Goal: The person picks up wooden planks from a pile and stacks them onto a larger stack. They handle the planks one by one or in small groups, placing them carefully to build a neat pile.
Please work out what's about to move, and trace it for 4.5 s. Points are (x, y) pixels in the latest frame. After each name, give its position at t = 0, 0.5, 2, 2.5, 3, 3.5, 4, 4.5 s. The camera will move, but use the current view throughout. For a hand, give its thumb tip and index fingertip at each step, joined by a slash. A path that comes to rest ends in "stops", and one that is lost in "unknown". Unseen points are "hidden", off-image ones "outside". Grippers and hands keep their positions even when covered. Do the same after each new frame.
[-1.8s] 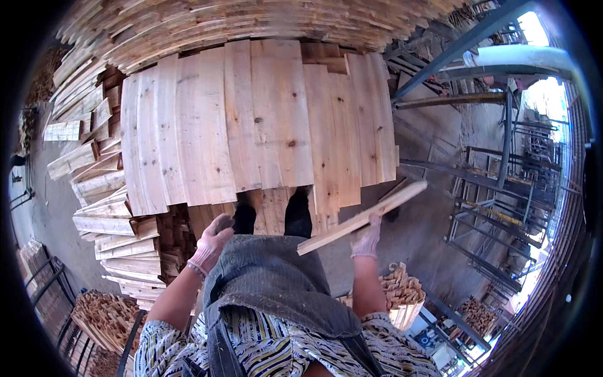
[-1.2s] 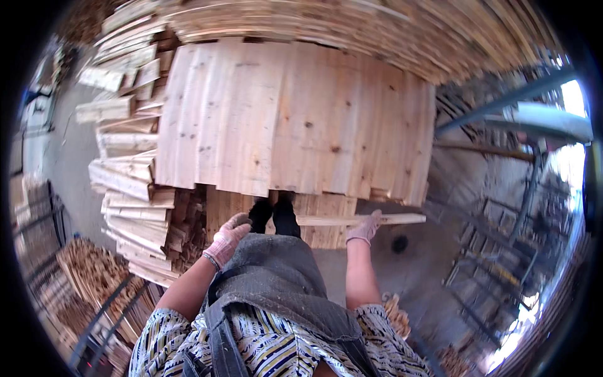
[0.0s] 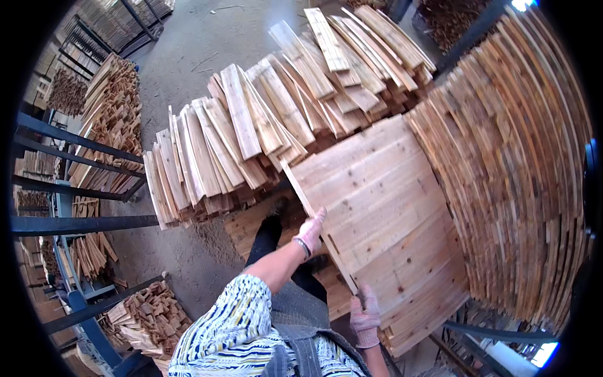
short pale wooden plank: (320, 229) (305, 182) (405, 124) (448, 220) (409, 289) (397, 296) (453, 271) (453, 243)
long pale wooden plank: hidden hidden (389, 120) (406, 213) (370, 212) (414, 163) (417, 165) (408, 159)
left hand: (324, 206)/(322, 215) (278, 157)/(266, 162) (326, 166)/(332, 142) (382, 189)/(379, 192) (330, 217)/(361, 208) (391, 179)/(418, 164) (390, 172)/(413, 157) (386, 165)/(408, 146)
right hand: (351, 298)/(363, 283) (301, 240)/(320, 222) (326, 153)/(379, 158) (375, 236)/(412, 216) (376, 312)/(403, 299) (370, 323)/(399, 313) (433, 293)/(446, 284) (423, 261)/(442, 250)

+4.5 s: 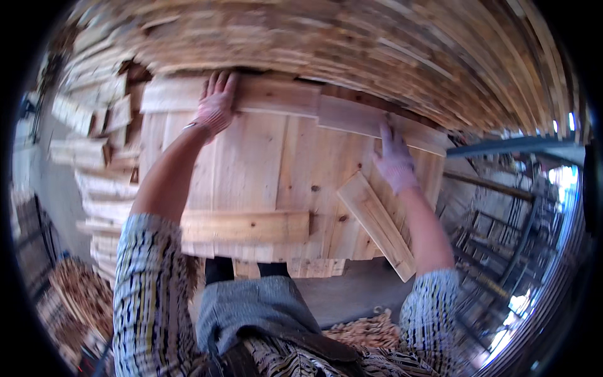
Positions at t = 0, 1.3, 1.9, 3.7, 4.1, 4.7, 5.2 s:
short pale wooden plank: (380, 125) (402, 126) stops
short tan wooden plank: (379, 224) (367, 243) (382, 242) stops
large bundle of wooden planks: hidden hidden (148, 247) (172, 253) (173, 260) (165, 274) (169, 279)
left hand: (235, 111)/(232, 72) (265, 221)/(271, 199) (184, 280)/(183, 286) (201, 285)/(184, 275) (173, 297)/(187, 287) (160, 307)/(171, 293) (170, 316)/(183, 303)
right hand: (374, 152)/(385, 122) (390, 241)/(395, 209) (237, 260)/(250, 266) (222, 252)/(222, 254) (222, 245)/(238, 226) (180, 260)/(192, 265) (186, 305)/(191, 277)

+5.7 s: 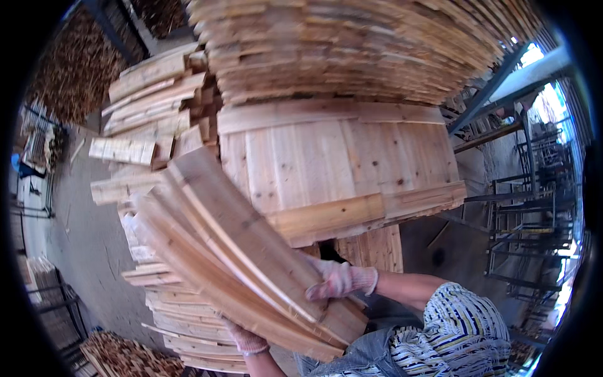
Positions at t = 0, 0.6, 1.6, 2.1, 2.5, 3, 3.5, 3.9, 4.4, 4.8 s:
large bundle of wooden planks: (250, 254) (378, 182) hidden hidden hidden hidden hidden hidden hidden hidden
whitish wooden plank: hidden hidden (266, 172) (228, 192) (225, 189) (228, 188) (227, 173) (255, 152) stops
knotty pinkish wooden plank: hidden hidden (292, 186) (307, 185) (299, 181) (313, 187) (311, 155) stops
pinkish wooden plank: hidden hidden (378, 173) (378, 173) (378, 173) (378, 173) (366, 163) (363, 183) (365, 175) (341, 155)
light wooden planks: hidden hidden (410, 169) (409, 166) (409, 166) (409, 166) (409, 166) (410, 169) (391, 176) (397, 164)
left hand: (219, 322)/(234, 301) (368, 184)/(358, 186) (263, 193)/(225, 181) (241, 207)/(206, 198) (232, 200)/(211, 194) (237, 208)/(217, 198) (222, 187)/(208, 171) (265, 187)/(246, 160) (369, 196)/(337, 173) (329, 185)/(302, 154)
right hand: (306, 295)/(290, 263) (409, 215)/(417, 194) (386, 195)/(401, 167) (292, 197)/(316, 164) (291, 199)/(307, 169) (300, 211)/(319, 188) (339, 174)/(362, 145) (404, 185)/(422, 161) (398, 175)/(418, 155) (393, 182)/(409, 154)

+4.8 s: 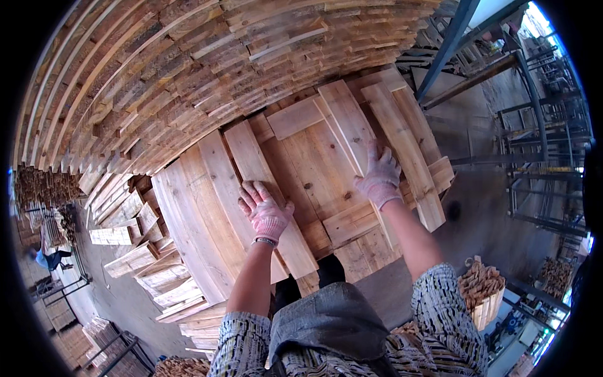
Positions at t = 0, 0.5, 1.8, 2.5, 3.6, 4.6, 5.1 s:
knotty pinkish wooden plank: (234, 203) (225, 217) (248, 217) stops
pinkish wooden plank: (269, 196) (264, 210) stops
light wooden planks: (363, 156) (278, 190) (307, 204) stops
narrow tan wooden plank: (407, 154) (407, 154) (339, 158) (374, 160) hidden hidden hidden
small bundle of wooden planks: hidden hidden hidden hidden (201, 295) (218, 315) (250, 334)
left hand: (288, 204)/(250, 182) (261, 217)/(227, 201) (264, 227)/(226, 207) (275, 244)/(235, 225) (222, 310)/(226, 310) (228, 322)/(231, 321) (266, 352)/(271, 345)
right hand: (361, 179)/(375, 142) (280, 206)/(292, 168) (345, 190)/(352, 154) (379, 166)/(386, 141) (244, 260)/(256, 253) (245, 309)/(250, 288) (265, 332)/(272, 323)

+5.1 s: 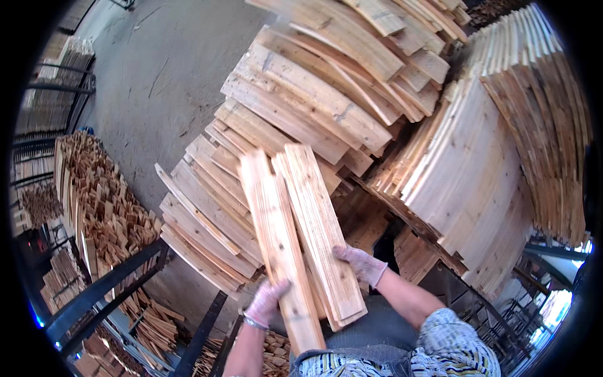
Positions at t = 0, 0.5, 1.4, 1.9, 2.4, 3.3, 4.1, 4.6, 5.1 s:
small bundle of wooden planks: (301, 240) (337, 214) (513, 209) (513, 236) (506, 235) (511, 249) hidden hidden hidden
wooden plank with grey mark: hidden hidden (492, 200) (483, 197) (481, 200) (488, 210) (513, 156) (489, 130) (490, 123)
pair of long wooden planks: hidden hidden (508, 156) (497, 153) (494, 157) (489, 199) (476, 219) stops
short light wooden plank: hidden hidden hidden (526, 242) (526, 242) (516, 244) (513, 249) (521, 232) (523, 192)
short streaked wooden plank: hidden hidden hidden hidden hidden (477, 273) (487, 264) stops
left hand: (285, 274)/(285, 268) (291, 256)/(277, 237) (476, 197)/(468, 156) (459, 199)/(462, 160) (456, 200)/(463, 162) (470, 206)/(465, 168) (473, 161)/(500, 133) (468, 140)/(478, 117) (460, 125)/(475, 105)
right hand: (328, 256)/(322, 249) (340, 245)/(340, 204) (490, 235)/(505, 229) (498, 244)/(510, 240) (492, 246)/(503, 242) (479, 250)/(495, 241) (487, 266)/(503, 246) (510, 253)/(518, 234) (517, 211)/(519, 190)

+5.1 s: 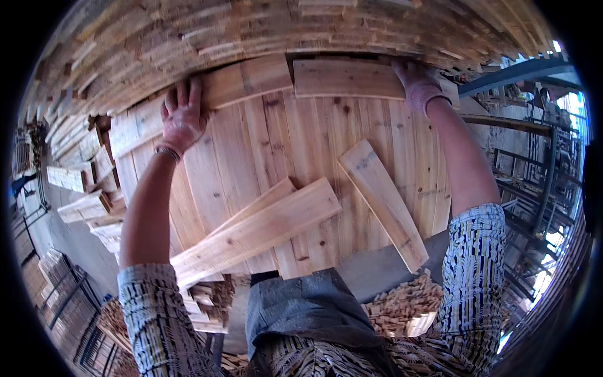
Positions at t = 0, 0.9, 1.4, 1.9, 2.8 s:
pair of long wooden planks: (254, 231) (236, 204) (163, 290) (242, 267) (248, 247)
short light wooden plank: (372, 80) (390, 89) stops
short streaked wooden plank: (384, 203) (415, 219) (376, 234) (424, 251) (409, 184)
left hand: (208, 112)/(197, 78) (236, 220)/(207, 180) (143, 276)/(143, 262) (210, 250)/(212, 245) (282, 223)/(284, 211)
right hand: (414, 92)/(396, 62) (403, 222)/(419, 206) (399, 216)/(387, 211) (449, 232)/(439, 227) (402, 191)/(421, 160)

